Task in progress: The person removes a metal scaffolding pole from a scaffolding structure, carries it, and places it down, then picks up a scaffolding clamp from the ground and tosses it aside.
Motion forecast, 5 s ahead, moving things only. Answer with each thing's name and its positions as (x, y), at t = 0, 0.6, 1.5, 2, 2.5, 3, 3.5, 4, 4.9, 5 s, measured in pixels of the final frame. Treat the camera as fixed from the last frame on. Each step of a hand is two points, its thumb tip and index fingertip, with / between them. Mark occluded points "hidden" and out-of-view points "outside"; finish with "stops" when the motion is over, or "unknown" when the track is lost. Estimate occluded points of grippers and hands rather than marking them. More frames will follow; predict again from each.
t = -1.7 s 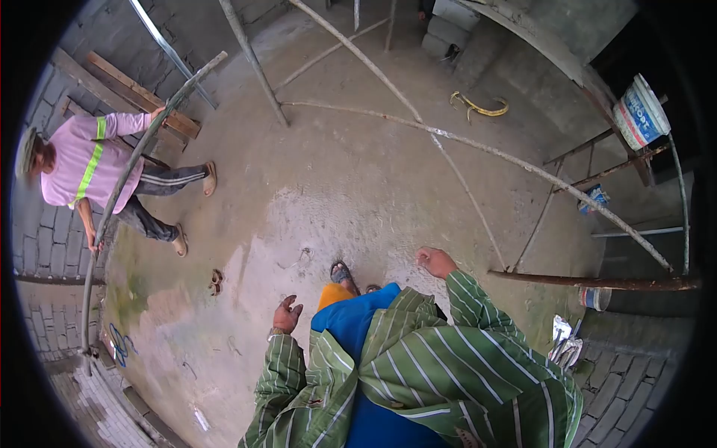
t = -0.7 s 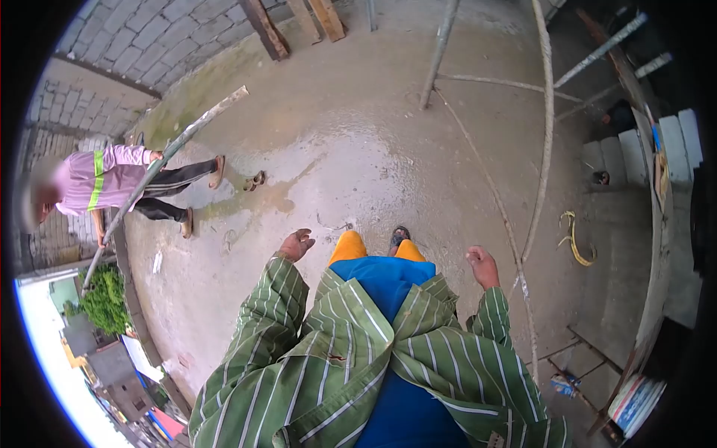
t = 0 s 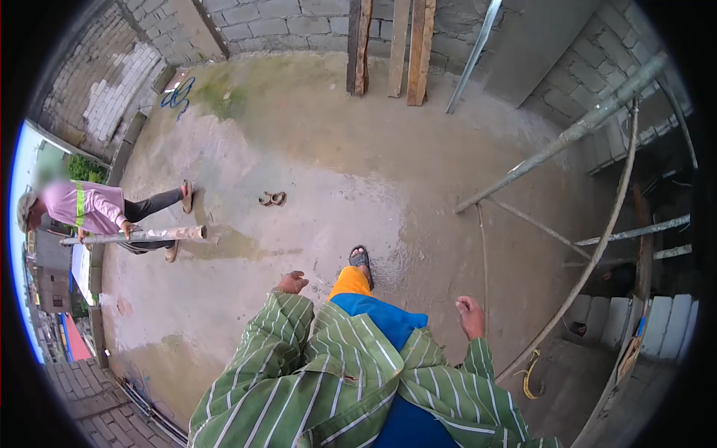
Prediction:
rusty metal scaffolding clamp: (272, 198) (272, 198) (272, 198) (274, 204) (263, 211) (213, 287) (230, 316) (247, 270) (148, 324) (150, 327)
left hand: (308, 281)/(302, 274) (285, 235)/(281, 233) (269, 199)/(266, 192) (271, 201)/(273, 200) (266, 209)/(265, 210) (209, 275)/(212, 280) (223, 305)/(232, 312) (247, 278)/(254, 276) (128, 321)/(132, 325) (129, 324)/(133, 327)
right hand: (459, 303)/(460, 300) (397, 174)/(398, 173) (393, 168)/(395, 169) (383, 181)/(389, 185) (343, 159)/(347, 158) (205, 165)/(207, 163) (175, 185)/(176, 184) (161, 192)/(164, 191) (125, 317)/(124, 332) (125, 322)/(124, 337)

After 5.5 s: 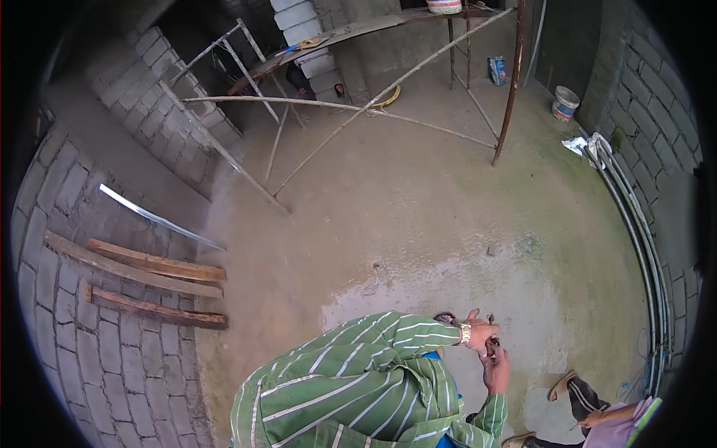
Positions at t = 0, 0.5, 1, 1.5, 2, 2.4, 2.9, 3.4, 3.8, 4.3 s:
rusty metal scaffolding clamp: (491, 339) (499, 292) (538, 301) hidden hidden hidden hidden hidden hidden hidden
left hand: (479, 356)/(491, 337) (499, 285)/(502, 275) (454, 272)/(451, 262) (479, 275)/(472, 264) (480, 284)/(476, 268) (478, 276)/(472, 272) (433, 316)/(427, 318) (394, 356)/(389, 355) (381, 395)/(378, 396) (353, 395)/(354, 396)
right hand: (483, 360)/(491, 351) (501, 298)/(508, 291) (549, 310)/(545, 313) (650, 296)/(664, 294) (564, 365)/(571, 369) (562, 344)/(561, 344) (558, 277)/(558, 277) (508, 289)/(508, 288) (451, 274)/(451, 273) (394, 276)/(394, 275)

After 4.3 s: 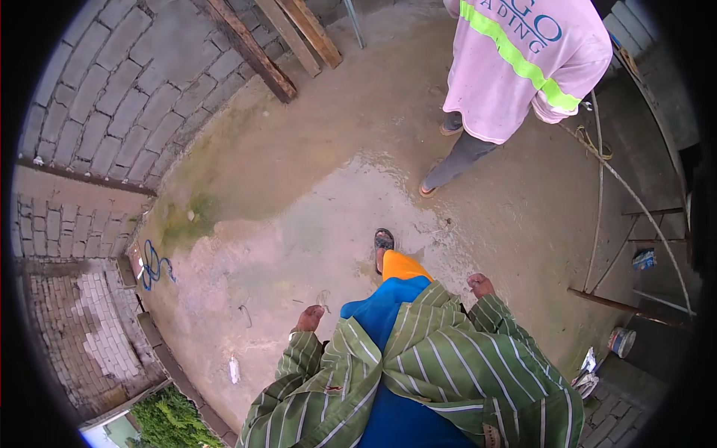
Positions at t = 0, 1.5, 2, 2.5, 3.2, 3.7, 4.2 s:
left hand: (323, 309)/(320, 306) (304, 53)/(303, 50) (296, 13)/(295, 13) outside outside outside outside
right hand: (467, 282)/(468, 280) (390, 93)/(395, 98) outside/(385, 2) (375, 13)/(381, 17) (400, 12)/(411, 19) outside outside

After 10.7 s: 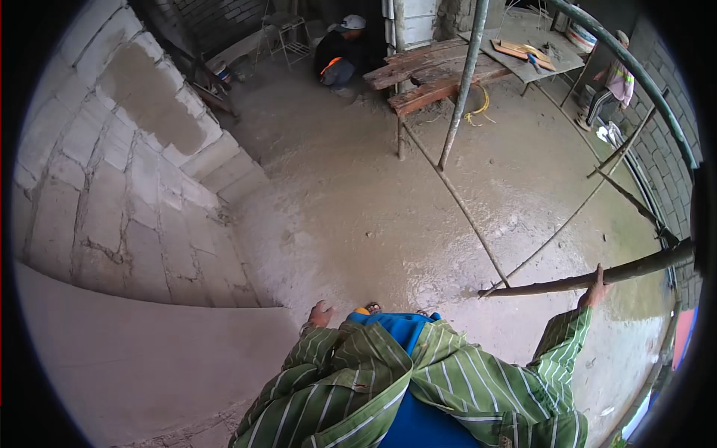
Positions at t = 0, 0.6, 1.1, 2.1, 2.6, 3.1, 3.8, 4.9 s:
left hand: (337, 310)/(326, 301) (327, 323)/(315, 317) (335, 317)/(323, 309) (322, 308)/(312, 301) (312, 302)/(304, 293) (301, 301)/(295, 296) (268, 219)/(265, 217) (262, 84)/(264, 81)
right hand: (603, 269)/(610, 272) (600, 266)/(605, 272) (599, 266)/(604, 269) (519, 310)/(528, 312) (480, 315)/(486, 309) (444, 294)/(451, 287) (383, 200)/(390, 199) (336, 140)/(341, 139)

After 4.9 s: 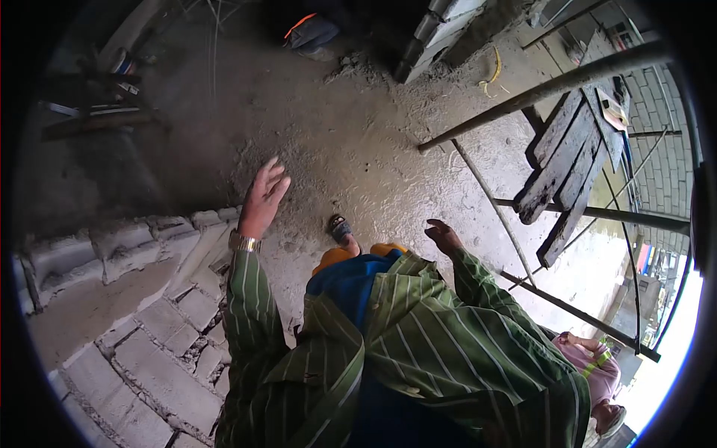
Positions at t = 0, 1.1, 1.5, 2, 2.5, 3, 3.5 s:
left hand: (285, 180)/(274, 157) (215, 40)/(193, 25) (197, 79)/(174, 68) (189, 160)/(175, 171) (151, 196)/(153, 197) (113, 64)/(112, 68) (128, 73)/(130, 76)
right hand: (427, 232)/(428, 222) (302, 45)/(303, 37) (253, 72)/(249, 69) (270, 32)/(268, 25) (187, 6)/(190, 7) outside outside

